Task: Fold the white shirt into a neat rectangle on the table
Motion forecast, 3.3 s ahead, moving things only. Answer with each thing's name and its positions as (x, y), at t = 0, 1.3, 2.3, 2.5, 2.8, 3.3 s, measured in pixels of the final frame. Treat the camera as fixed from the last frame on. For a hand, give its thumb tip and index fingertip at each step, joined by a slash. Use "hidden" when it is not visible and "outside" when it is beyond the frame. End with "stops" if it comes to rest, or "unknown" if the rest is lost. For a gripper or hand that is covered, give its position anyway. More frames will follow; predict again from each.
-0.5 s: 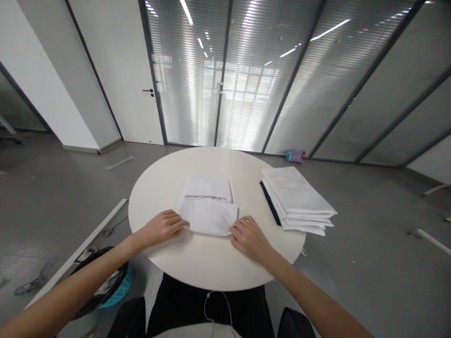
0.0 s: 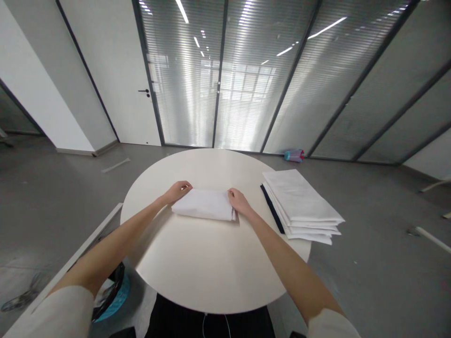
white shirt: (204, 204) (200, 234) (199, 219) (200, 206) stops
left hand: (194, 187)/(192, 189) (172, 232)/(189, 225) (170, 240)/(184, 227) (173, 210)/(179, 215) (178, 191)/(176, 204) (180, 200)/(173, 193)
right hand: (230, 192)/(226, 196) (229, 238)/(218, 228) (234, 232)/(221, 230) (227, 212)/(222, 214) (222, 207)/(226, 212) (225, 204)/(228, 201)

